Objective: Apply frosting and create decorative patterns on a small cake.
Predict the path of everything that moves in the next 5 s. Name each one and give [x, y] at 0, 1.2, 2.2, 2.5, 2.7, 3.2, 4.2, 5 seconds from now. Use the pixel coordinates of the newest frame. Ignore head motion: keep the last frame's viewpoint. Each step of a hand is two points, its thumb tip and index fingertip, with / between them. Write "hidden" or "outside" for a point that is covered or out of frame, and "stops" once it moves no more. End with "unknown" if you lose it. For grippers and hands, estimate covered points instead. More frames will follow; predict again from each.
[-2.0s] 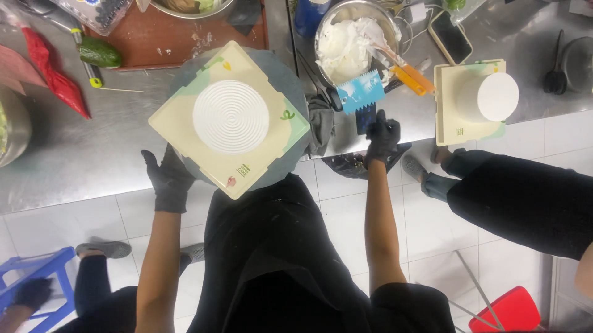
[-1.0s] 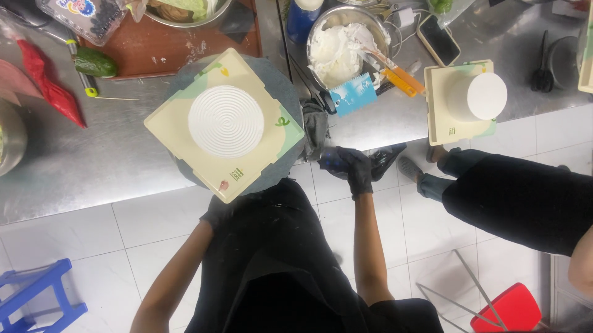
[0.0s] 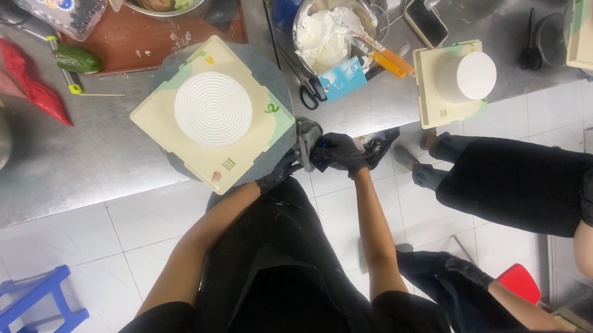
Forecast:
black scraper card with blue dots: [322, 154] [344, 154] [358, 138] [353, 143] [358, 146] [342, 153] [399, 145] [356, 149]
grey cloth: [307, 139] [311, 114] [311, 114] [313, 105] [323, 118] [329, 141] [325, 162] [306, 129]
left hand: [298, 150]/[299, 132] [309, 154]/[300, 136] [318, 169]/[318, 167] [314, 125]/[319, 102] [327, 128]/[321, 125] [337, 144]/[329, 125] [333, 166]/[333, 152] [332, 154]/[333, 152]
right hand: [316, 152]/[315, 145] [352, 144]/[353, 133] [365, 126]/[361, 121] [354, 130]/[353, 128] [361, 135]/[361, 131] [342, 144]/[342, 135] [423, 130]/[400, 140] [363, 135]/[361, 132]

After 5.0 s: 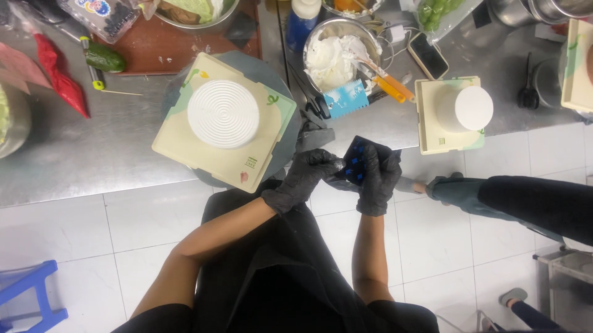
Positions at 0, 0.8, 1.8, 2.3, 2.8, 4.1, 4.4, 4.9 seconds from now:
white frosted cake on square board: [223, 117] [217, 123] [226, 121] [226, 120] [236, 116] [240, 123] [232, 125] [233, 116]
turntable with grey mat: [232, 121] [225, 129] [219, 125] [229, 125] stops
black scraper card with blue dots: [361, 162] [279, 150] [260, 139] [256, 135] [264, 134] stops
left hand: [338, 165]/[339, 164] [257, 199]/[261, 192] [175, 167]/[199, 157] [168, 165]/[204, 150] [148, 162]/[191, 142] [158, 162]/[192, 144] [152, 162]/[190, 142] [151, 162]/[192, 144]
right hand: [368, 149]/[367, 146] [283, 145]/[283, 135] [262, 134]/[272, 134] [259, 130]/[273, 131] [266, 130]/[278, 131] [266, 132]/[280, 134] [264, 131]/[279, 132] [263, 126]/[277, 128]

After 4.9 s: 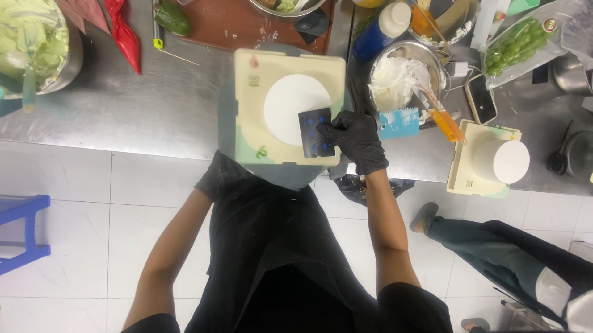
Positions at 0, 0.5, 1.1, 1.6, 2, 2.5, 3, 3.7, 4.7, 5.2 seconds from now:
turntable with grey mat: [285, 117] [284, 115] [283, 112] [289, 113] [294, 110] [295, 107] [292, 107] stops
black scraper card with blue dots: [317, 133] [313, 137] [366, 121] [342, 121] [329, 128] [330, 134] [326, 132] [326, 138] [328, 139] [322, 136]
left hand: [195, 127]/[235, 120] [191, 126]/[232, 115] [196, 127]/[240, 126] [230, 133]/[256, 127] [224, 128]/[245, 107] [211, 122]/[248, 112] [223, 125]/[245, 117] [248, 140]/[270, 140] [249, 145]/[261, 129] [225, 131]/[252, 124]
right hand: [321, 128]/[332, 133] [317, 133]/[329, 139] [373, 123]/[376, 123] [343, 134]/[347, 126] [328, 145]/[330, 136] [327, 149]/[329, 141] [324, 146]/[326, 138] [326, 154]/[329, 146] [327, 155]/[329, 147] [322, 152]/[324, 145]

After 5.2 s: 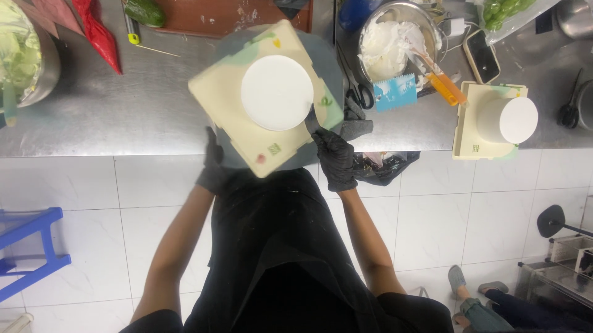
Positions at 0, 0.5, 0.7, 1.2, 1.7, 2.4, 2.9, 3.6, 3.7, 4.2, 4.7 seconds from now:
white frosted cake on square board: [274, 94] [286, 92] [283, 90] [279, 96] [286, 92] [278, 92] [282, 89] [288, 70] [288, 66] [283, 95] [288, 100]
black scraper card with blue dots: [312, 122] [323, 118] [320, 115] [317, 119] [324, 114] [375, 117] [361, 115] [385, 108] [388, 107] [358, 137] [308, 124]
left hand: [212, 130]/[239, 118] [237, 142]/[252, 128] [251, 143]/[251, 128] [263, 147]/[253, 122] [204, 130]/[240, 123] [260, 155]/[252, 138] [240, 156]/[250, 164] [234, 123]/[230, 138] [232, 118]/[226, 130] [240, 153]/[240, 166] [217, 145]/[225, 152]
right hand: [314, 138]/[315, 130] [323, 134]/[324, 126] [320, 132]/[322, 124] [319, 136]/[320, 127] [325, 131]/[327, 124] [377, 128]/[373, 124] [363, 126]/[355, 121] [384, 121]/[375, 114] [387, 120]/[376, 111] [364, 146]/[358, 141] [318, 121]/[317, 112]

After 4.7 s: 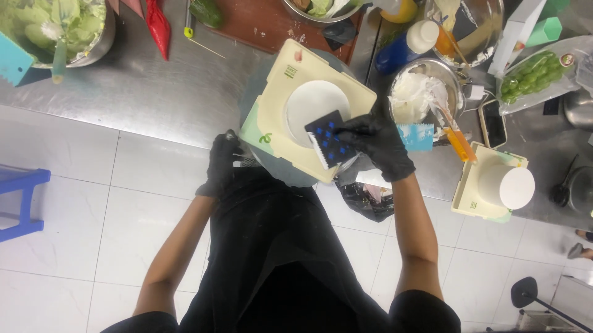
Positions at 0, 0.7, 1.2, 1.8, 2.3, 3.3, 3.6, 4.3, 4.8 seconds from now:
black scraper card with blue dots: [331, 139] [318, 113] [306, 123] [310, 128] [309, 130] [308, 129] [335, 111] [308, 135] [307, 135]
left hand: [237, 137]/[242, 146] [220, 125]/[250, 129] [231, 136]/[262, 138] [224, 131]/[259, 139] [227, 131]/[263, 139] [229, 132]/[262, 142] [215, 126]/[252, 133] [231, 134]/[265, 144] [230, 133]/[263, 140]
right hand: [341, 138]/[342, 130] [326, 112]/[333, 112] [315, 123]/[321, 122] [319, 127]/[325, 126] [318, 130]/[325, 128] [319, 127]/[325, 126] [339, 112]/[346, 112] [318, 135]/[325, 131] [318, 134]/[324, 132]

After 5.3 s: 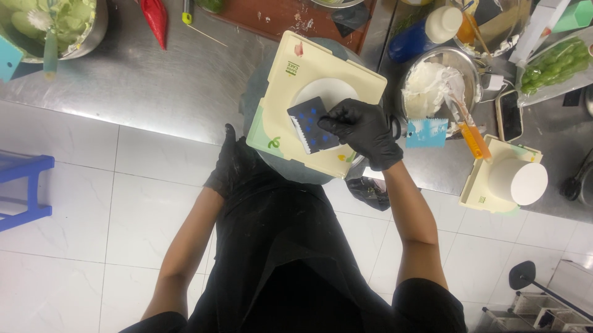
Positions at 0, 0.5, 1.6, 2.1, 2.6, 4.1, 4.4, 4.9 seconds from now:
black scraper card with blue dots: [313, 125] [311, 117] [324, 119] [348, 126] [326, 150] [342, 140] [339, 141] [342, 137]
left hand: [226, 137]/[254, 144] [223, 122]/[262, 132] [221, 125]/[258, 131] [212, 118]/[252, 121] [204, 113]/[246, 109] [232, 115]/[263, 114] [223, 117]/[260, 117] [214, 111]/[246, 115]
right hand: [323, 124]/[331, 122] [321, 115]/[331, 115] [334, 117]/[343, 119] [358, 127]/[365, 127] [336, 150]/[344, 155] [352, 141]/[361, 147] stops

